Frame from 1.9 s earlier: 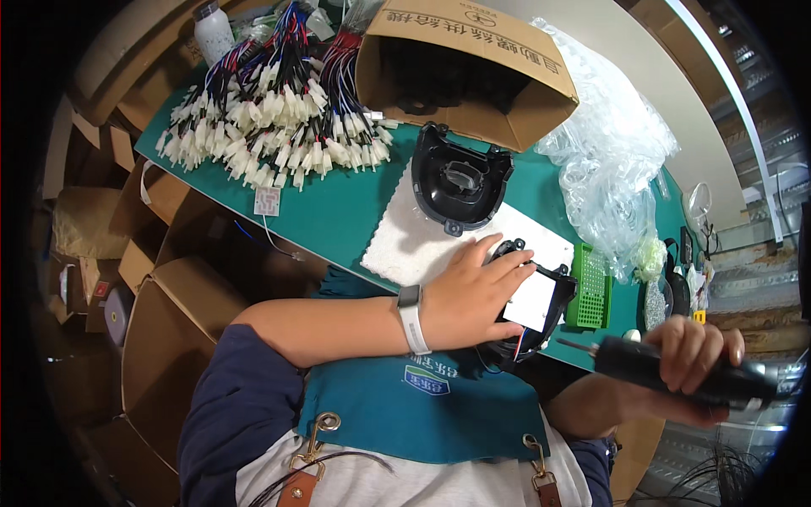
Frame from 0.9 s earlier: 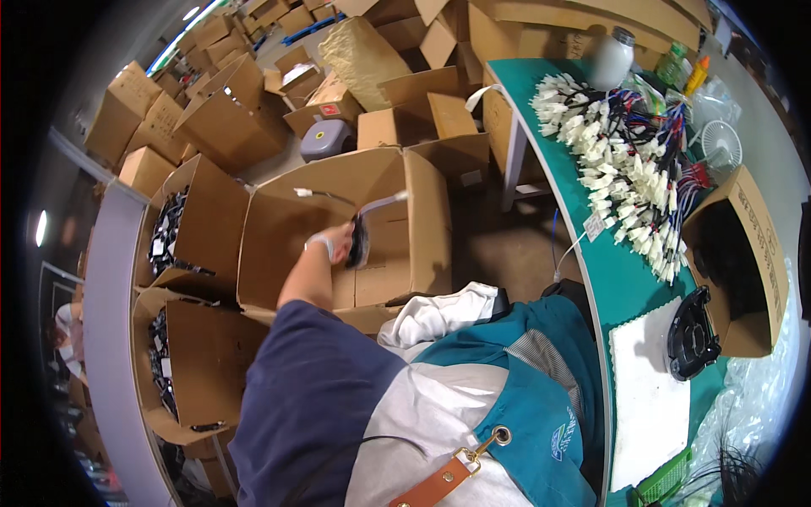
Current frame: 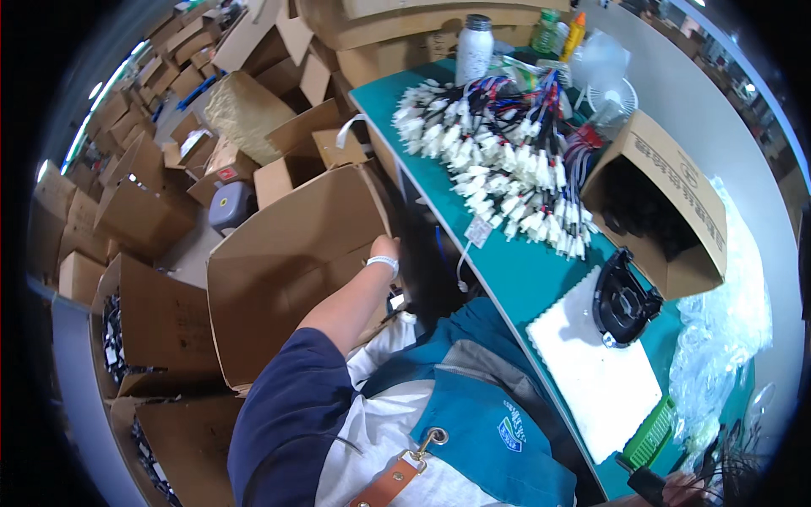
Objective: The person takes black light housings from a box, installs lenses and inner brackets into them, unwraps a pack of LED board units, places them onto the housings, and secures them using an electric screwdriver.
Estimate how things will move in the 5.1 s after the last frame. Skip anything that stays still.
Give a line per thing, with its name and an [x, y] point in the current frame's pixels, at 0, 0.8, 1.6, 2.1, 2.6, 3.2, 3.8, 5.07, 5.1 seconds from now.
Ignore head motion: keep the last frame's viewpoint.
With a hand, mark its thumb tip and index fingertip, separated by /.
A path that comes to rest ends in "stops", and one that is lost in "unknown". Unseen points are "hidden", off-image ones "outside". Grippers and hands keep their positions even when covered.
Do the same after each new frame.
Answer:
black light housing with clear lens: [625, 302] [625, 302] [654, 404] [646, 410] stops
black electric screwdriver: [659, 489] [709, 486] [717, 451] [698, 505] [727, 471] [693, 425] [704, 443] stops
pack of wired LED boards: hidden hidden hidden hidden hidden outside [593, 175] [601, 441] [601, 442]
clear plastic wrap: hidden hidden hidden hidden hidden outside [603, 161] [612, 435] [612, 436]
large open cardboard box: [302, 273] [345, 355] stops
left hand: [396, 240]/[391, 245] [568, 350]/[605, 328] [583, 399]/[619, 374] [593, 117]/[580, 108] [603, 111]/[579, 117] outside [440, 28]/[684, 139] [619, 437]/[614, 410] [622, 434]/[616, 408]
right hand: [688, 481]/[708, 436] outside/[712, 490] [698, 447]/[710, 443] outside/[708, 501] [729, 472]/[732, 457] [706, 410]/[697, 414] [720, 440]/[739, 430] [550, 472]/[611, 401] [553, 472]/[612, 401]

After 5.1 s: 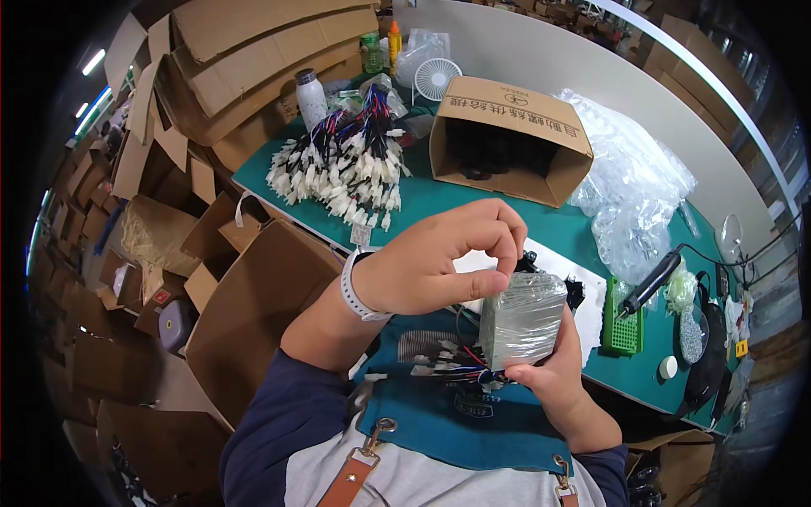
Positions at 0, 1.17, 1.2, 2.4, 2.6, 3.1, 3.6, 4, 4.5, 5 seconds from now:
pack of wired LED boards: [520, 324] [517, 332] [517, 332] [521, 335] [526, 333] [540, 321] [550, 323] [551, 324] [551, 322] [529, 372]
clear plastic wrap: [526, 314] [523, 321] [523, 321] [528, 323] [532, 319] [545, 310] [555, 312] [557, 313] [559, 311] [541, 364]
left hand: [508, 296]/[493, 282] [483, 304]/[476, 290] [483, 304]/[474, 291] [476, 313]/[500, 298] [473, 312]/[495, 295] [484, 328]/[478, 288] [504, 339]/[491, 325] [506, 334]/[496, 326] [536, 378]/[531, 307] [511, 416]/[516, 374]
right hand: [501, 374]/[528, 298] [508, 381]/[525, 310] [509, 381]/[524, 310] [505, 382]/[531, 314] [508, 381]/[530, 312] [514, 364]/[551, 310] [503, 364]/[563, 316] [506, 363]/[561, 317] [546, 360]/[596, 311] [533, 393]/[539, 377]

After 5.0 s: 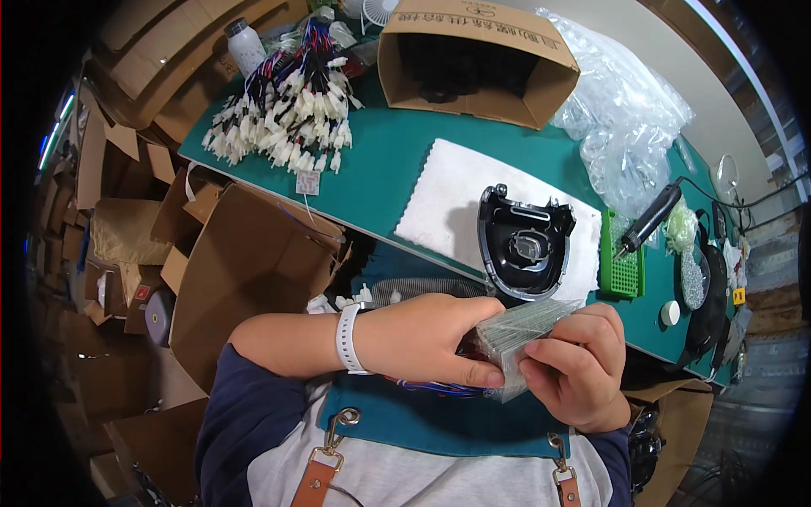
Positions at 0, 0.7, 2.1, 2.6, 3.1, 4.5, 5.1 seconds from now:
pack of wired LED boards: [517, 335] [515, 328] [513, 329] [518, 329] [518, 316] [530, 323] [520, 334]
left hand: [498, 393]/[502, 333] [495, 388]/[491, 327] [490, 387]/[489, 323] [488, 387]/[489, 319] [491, 368]/[491, 295] [482, 357]/[499, 307] [488, 373]/[479, 339]
right hand: [523, 361]/[530, 346] [522, 361]/[530, 348] [518, 360]/[523, 353] [514, 364]/[530, 356] [534, 341]/[558, 327] [534, 363]/[544, 339] [537, 376]/[529, 351]

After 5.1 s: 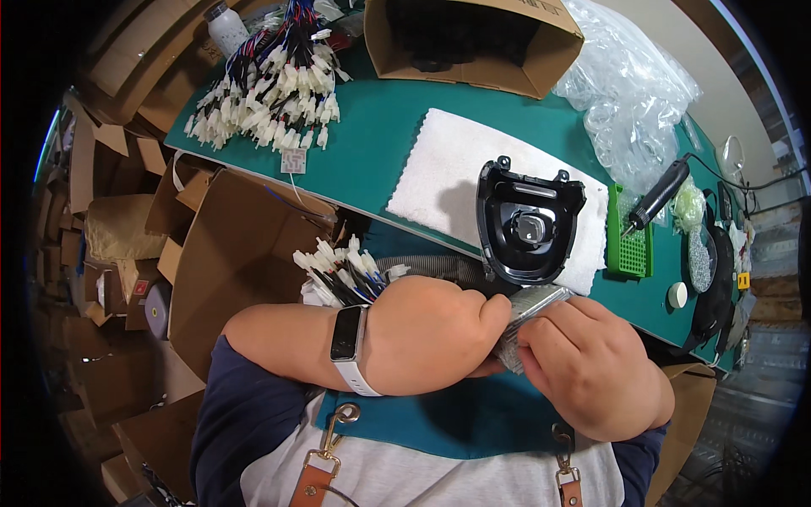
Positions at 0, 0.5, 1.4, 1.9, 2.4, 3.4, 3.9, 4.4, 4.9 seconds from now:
pack of wired LED boards: [525, 317] [505, 357] [499, 378] [486, 381] [502, 387] [517, 342] [483, 271] [508, 319] [378, 190]
clear plastic wrap: [536, 305] [506, 354] [500, 380] [509, 386] [517, 392] [531, 339] [524, 254] [562, 334] [521, 280]
left hand: [490, 359]/[480, 323] [484, 382]/[470, 339] [475, 394]/[462, 353] [443, 399]/[472, 323] [442, 398]/[461, 347] [454, 389]/[466, 341] [410, 348]/[451, 291] [443, 348]/[433, 315] [308, 231]/[359, 223]
right hand: [544, 364]/[535, 337] [525, 380]/[525, 357] [522, 372]/[521, 363] [503, 389]/[497, 366] [507, 366]/[512, 360] [542, 423]/[539, 413] [549, 350]/[531, 319] [755, 262]/[741, 234] [773, 365]/[749, 388]

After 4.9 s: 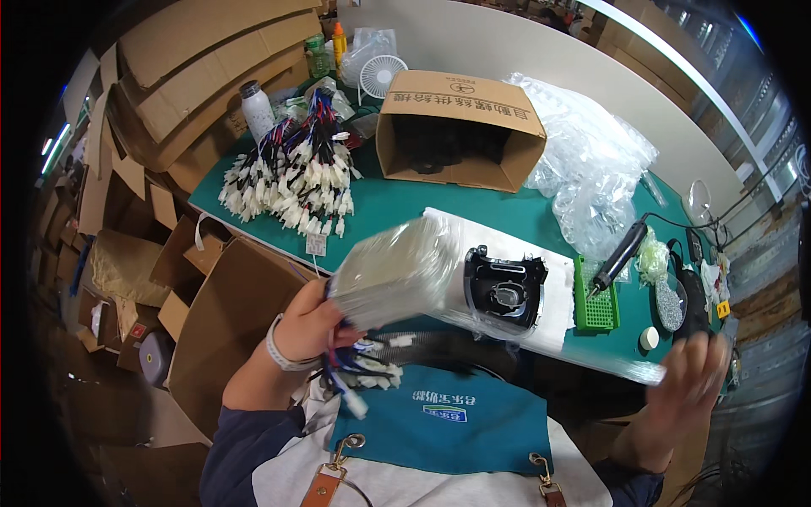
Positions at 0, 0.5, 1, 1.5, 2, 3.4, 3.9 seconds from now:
pack of wired LED boards: [390, 275] [457, 439] [491, 417] [482, 342] [426, 309] [404, 343] [444, 341]
clear plastic wrap: [488, 327] [498, 430] [501, 406] [489, 394] [470, 306] [436, 342] [475, 338]
left hand: [341, 301]/[375, 298] [396, 437]/[419, 410] [422, 404]/[449, 392] [422, 361]/[418, 340] [370, 329]/[387, 327] [358, 362]/[370, 340] [388, 364]/[397, 336]
right hand: [725, 353]/[707, 378] [537, 398]/[525, 330] [511, 386]/[526, 381] [526, 481]/[515, 473] [543, 365]/[550, 365] [694, 235]/[688, 234] [687, 216]/[694, 217]

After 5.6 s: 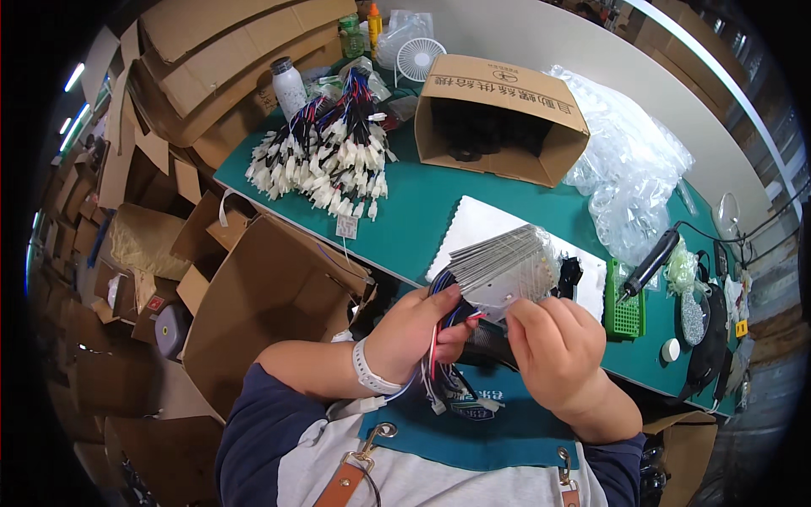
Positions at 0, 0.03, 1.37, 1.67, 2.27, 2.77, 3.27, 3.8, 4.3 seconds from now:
pack of wired LED boards: [498, 273] [498, 273] [485, 224] [475, 338] [455, 268] [442, 140] [478, 169] stops
clear plastic wrap: [537, 273] [537, 273] [541, 238] [562, 324] [721, 267] [711, 263] [688, 254] [569, 324] [537, 405]
left hand: [454, 284]/[469, 322] [455, 284]/[471, 321] [437, 238]/[444, 270] [425, 362]/[409, 358] [410, 308]/[405, 290] [423, 165]/[412, 161] [583, 322]/[568, 209] [582, 362]/[599, 329] [534, 404]/[563, 390]
right hand: [513, 324]/[519, 314] [514, 321]/[519, 310] [654, 375]/[649, 376] [656, 293]/[655, 285] [771, 268]/[763, 262] [765, 204]/[763, 200] [707, 272]/[687, 277] [571, 391]/[574, 362] [553, 427]/[549, 415]

